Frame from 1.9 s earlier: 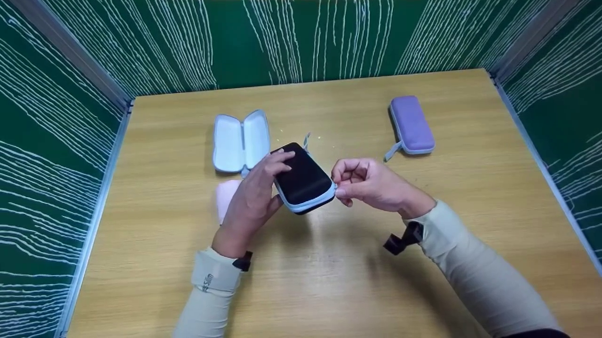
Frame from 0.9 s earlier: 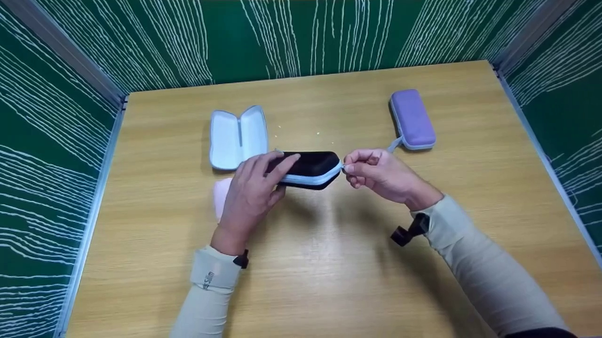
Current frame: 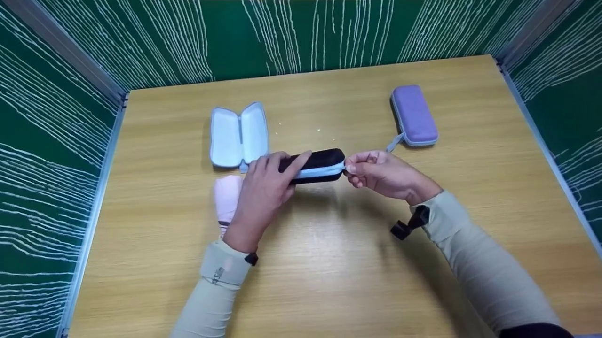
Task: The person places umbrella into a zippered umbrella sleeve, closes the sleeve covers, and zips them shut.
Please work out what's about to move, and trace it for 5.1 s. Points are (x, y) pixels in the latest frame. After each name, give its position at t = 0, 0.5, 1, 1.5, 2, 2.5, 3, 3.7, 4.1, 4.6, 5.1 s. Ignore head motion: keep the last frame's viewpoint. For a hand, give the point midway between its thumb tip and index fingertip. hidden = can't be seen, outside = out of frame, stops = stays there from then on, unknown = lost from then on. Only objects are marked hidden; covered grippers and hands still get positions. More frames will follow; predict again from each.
black zippered umbrella case: (301, 169) (305, 171) (306, 169) (304, 171) (303, 171) (306, 175) (316, 173) (320, 166) (320, 166) (314, 167) (315, 174)
left hand: (314, 167) (318, 173) (320, 168) (323, 168) (325, 165) (327, 169) (314, 177) (325, 177) (329, 180) (326, 177) (323, 176)
right hand: (360, 169) (364, 169) (365, 167) (358, 169) (347, 173) (344, 170) (363, 156) (362, 151) (361, 158) (360, 177) (363, 172)

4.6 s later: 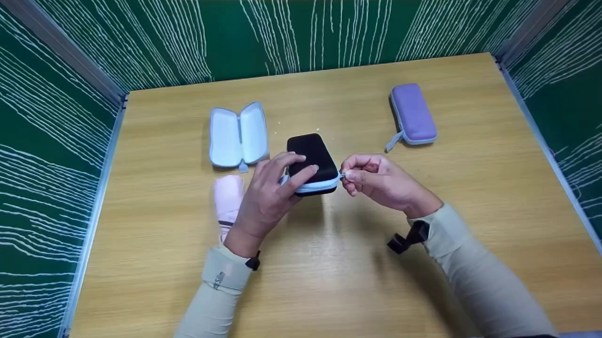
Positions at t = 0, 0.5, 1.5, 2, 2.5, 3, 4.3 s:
black zippered umbrella case: (312, 166) (314, 172) (294, 170) (296, 176) (291, 175) (287, 175) (298, 175)
right hand: (358, 175) (361, 170) (347, 176) (359, 171) (357, 170) (351, 178) (339, 186)

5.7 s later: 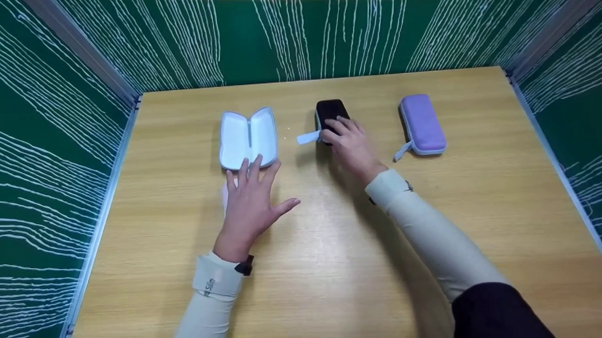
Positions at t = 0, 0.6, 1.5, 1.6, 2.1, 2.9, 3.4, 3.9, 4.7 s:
folded pink umbrella: (236, 210) (236, 210) (238, 213) (239, 212) (239, 212) (229, 174) (237, 136) (258, 129) (271, 140)
left hand: (300, 179) (293, 181) (266, 196) (265, 197) (260, 197) (252, 158) (252, 120) (273, 115) (279, 123)
right hand: (337, 138) (332, 152) (394, 164) (397, 168) (402, 173) (409, 177) (410, 178) (415, 182) (416, 187)

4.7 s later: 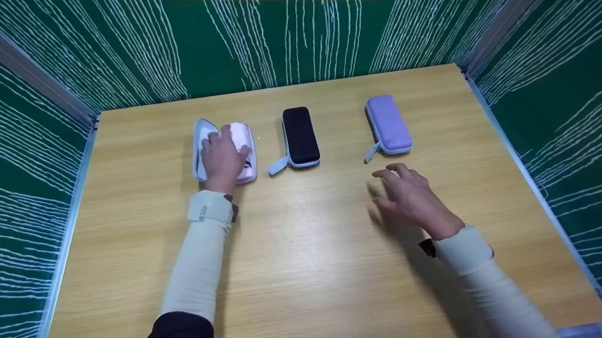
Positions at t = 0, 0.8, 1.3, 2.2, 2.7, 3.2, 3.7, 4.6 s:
pink zippered umbrella case with light blue lining: (226, 152) (229, 152) (239, 151) (224, 153) (217, 158) (229, 157) (262, 170) (282, 180)
left hand: (248, 134) (229, 130) (259, 140) (244, 149) (239, 151) (249, 155) (274, 170) (290, 178)
right hand: (386, 186) (385, 190) (384, 192) (382, 194) (384, 194) (375, 186) (349, 171) (333, 184)

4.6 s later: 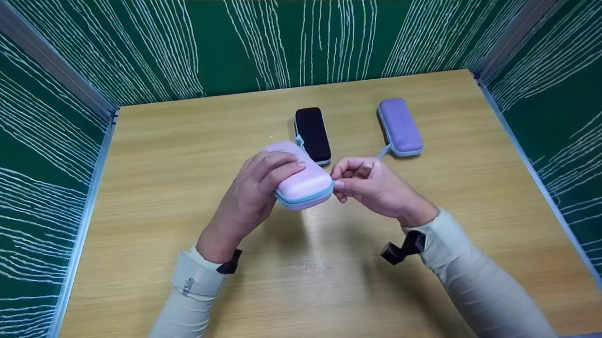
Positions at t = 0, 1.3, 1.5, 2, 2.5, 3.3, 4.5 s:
pink zippered umbrella case with light blue lining: (297, 176) (282, 174) (289, 176) (290, 177) (294, 173) (302, 177) (303, 173)
left hand: (305, 174) (303, 170) (298, 175) (293, 184) (302, 180) (318, 178) (315, 183)
right hand: (347, 181) (336, 184) (349, 178) (358, 176) (355, 174) (342, 177) (346, 168)

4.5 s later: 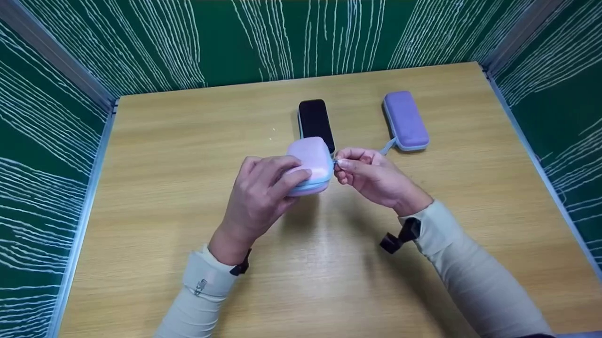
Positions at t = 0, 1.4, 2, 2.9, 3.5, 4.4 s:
pink zippered umbrella case with light blue lining: (308, 167) (308, 173) (299, 171) (304, 188) (299, 193) (290, 180)
left hand: (320, 177) (316, 180) (318, 174) (328, 191) (328, 196) (316, 179)
right hand: (351, 163) (357, 170) (356, 169) (355, 180) (351, 183) (339, 185)

